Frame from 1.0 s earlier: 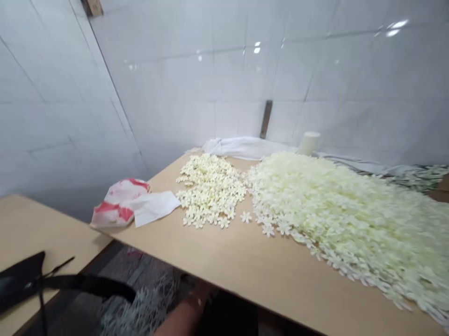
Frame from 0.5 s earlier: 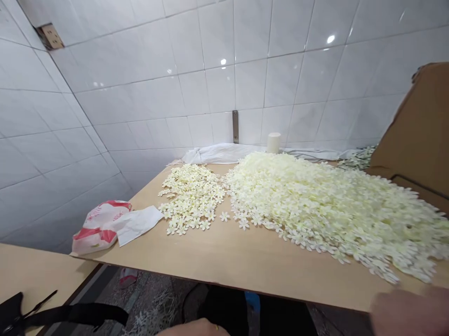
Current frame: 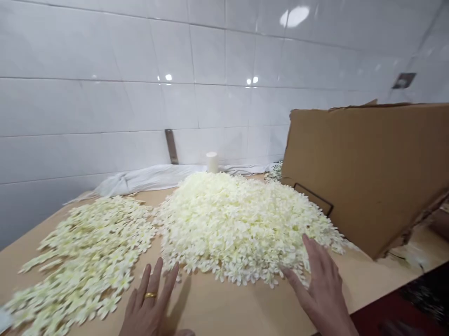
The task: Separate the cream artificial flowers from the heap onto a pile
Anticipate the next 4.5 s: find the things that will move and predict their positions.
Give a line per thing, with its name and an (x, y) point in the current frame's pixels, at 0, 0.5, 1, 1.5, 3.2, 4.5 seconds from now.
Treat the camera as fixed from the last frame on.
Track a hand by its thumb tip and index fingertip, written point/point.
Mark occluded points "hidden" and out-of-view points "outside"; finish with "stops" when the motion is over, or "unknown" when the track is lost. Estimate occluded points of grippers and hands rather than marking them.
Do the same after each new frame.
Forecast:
large heap of cream artificial flowers: (239, 222) (247, 210) (225, 203) stops
small flat pile of cream artificial flowers: (91, 257) (91, 257) (91, 257) (91, 257) (101, 257) (94, 252)
left hand: (189, 318)/(180, 264) (228, 255)/(213, 224) (235, 251)/(219, 215) (150, 270)/(150, 247) outside/(59, 285) (145, 249)/(150, 242)
right hand: (291, 263)/(305, 235) (271, 234)/(282, 216) unknown

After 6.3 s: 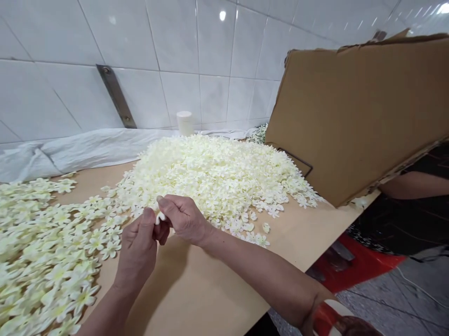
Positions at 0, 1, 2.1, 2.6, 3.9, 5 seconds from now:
small stack of cream artificial flowers: (160, 217) (162, 224) (153, 212) (152, 215) (144, 232) (150, 227)
right hand: (155, 197)/(166, 218) (152, 211)/(165, 223) (154, 215)/(158, 212) (161, 220)/(154, 227) (142, 243)/(135, 237) (150, 221)/(168, 235)

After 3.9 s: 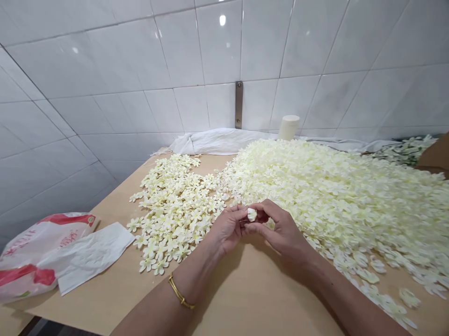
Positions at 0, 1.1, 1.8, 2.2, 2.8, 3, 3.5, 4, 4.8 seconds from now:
small stack of cream artificial flowers: (252, 215) (256, 213) (255, 213) (251, 218) (258, 218) (254, 219) (262, 224) (256, 219) (252, 213)
left hand: (252, 210)/(247, 213) (253, 208)/(258, 219) (251, 207)/(255, 214) (257, 214)/(250, 216) (260, 219)/(253, 217) (259, 216)/(252, 220) (263, 221)/(259, 217) (257, 215)/(250, 214) (255, 224)/(252, 211)
right hand: (251, 223)/(246, 215) (259, 208)/(269, 227) (258, 211)/(265, 223) (254, 214)/(255, 222) (259, 208)/(258, 217) (256, 212)/(252, 217) (255, 228)/(255, 218) (256, 218)/(254, 218) (253, 217)/(255, 224)

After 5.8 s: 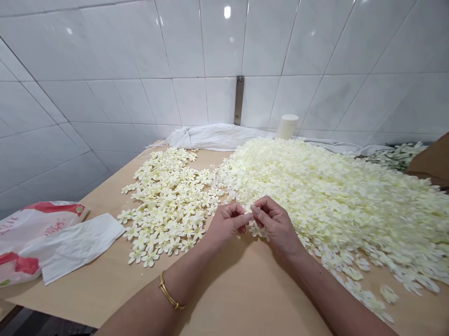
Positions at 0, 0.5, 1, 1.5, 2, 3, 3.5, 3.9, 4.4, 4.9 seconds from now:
small stack of cream artificial flowers: (249, 212) (248, 212) (249, 210) (246, 207) (247, 212) (258, 205) (249, 211) (248, 210) (248, 211) (251, 213)
left hand: (256, 213)/(247, 221) (251, 209)/(242, 214) (249, 212)/(245, 208) (246, 205)/(237, 212) (250, 206)/(242, 217) (254, 214)/(244, 224) (252, 212)/(251, 210) (248, 206)/(247, 208) (252, 212)/(245, 216) (253, 210)/(245, 218)
right hand: (251, 206)/(255, 213) (251, 205)/(253, 216) (252, 209)/(256, 217) (253, 204)/(252, 206) (250, 209)/(252, 214) (265, 198)/(268, 208) (249, 207)/(250, 218) (249, 210)/(251, 215) (251, 207)/(253, 218) (253, 211)/(255, 218)

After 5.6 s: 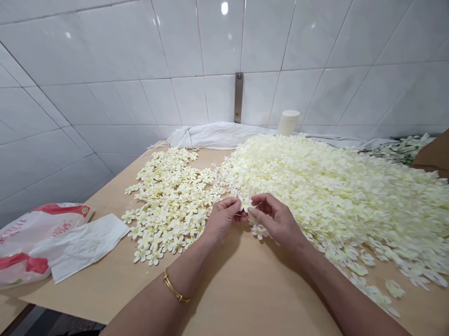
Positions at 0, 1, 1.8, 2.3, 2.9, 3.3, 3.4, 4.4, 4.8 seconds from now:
small stack of cream artificial flowers: (246, 203) (250, 204) (249, 204) (253, 206) (250, 203) (247, 207) (247, 208) (253, 207) (254, 211)
left hand: (248, 201)/(246, 207) (250, 202)/(243, 206) (256, 205)/(248, 215) (257, 202)/(247, 208) (252, 201)/(241, 211) (247, 201)/(237, 212) (246, 200)/(237, 215) (256, 207)/(251, 212) (257, 213)/(255, 206)
right hand: (250, 210)/(249, 205) (253, 206)/(252, 198) (250, 204)/(253, 215) (256, 198)/(256, 198) (255, 196)/(253, 202) (247, 215)/(252, 219) (247, 212)/(254, 218) (257, 204)/(263, 221) (257, 203)/(266, 222)

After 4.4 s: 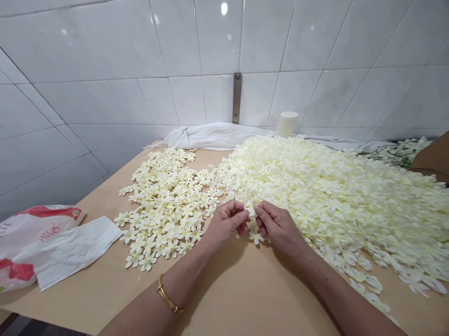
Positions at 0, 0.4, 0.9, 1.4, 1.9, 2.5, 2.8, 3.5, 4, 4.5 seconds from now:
left hand: (253, 211)/(248, 216) (254, 218)/(253, 209) (256, 217)/(245, 206) (251, 214)/(244, 209) (248, 213)/(238, 209) (248, 207)/(248, 206) (253, 214)/(246, 218) (254, 211)/(248, 216) (252, 211)/(248, 210) (250, 211)/(245, 215)
right hand: (254, 207)/(260, 225) (254, 207)/(263, 226) (253, 211)/(251, 220) (251, 213)/(254, 214) (253, 213)/(248, 211) (256, 206)/(256, 212) (250, 212)/(250, 210) (252, 209)/(265, 224) (253, 207)/(265, 221) (254, 211)/(261, 219)

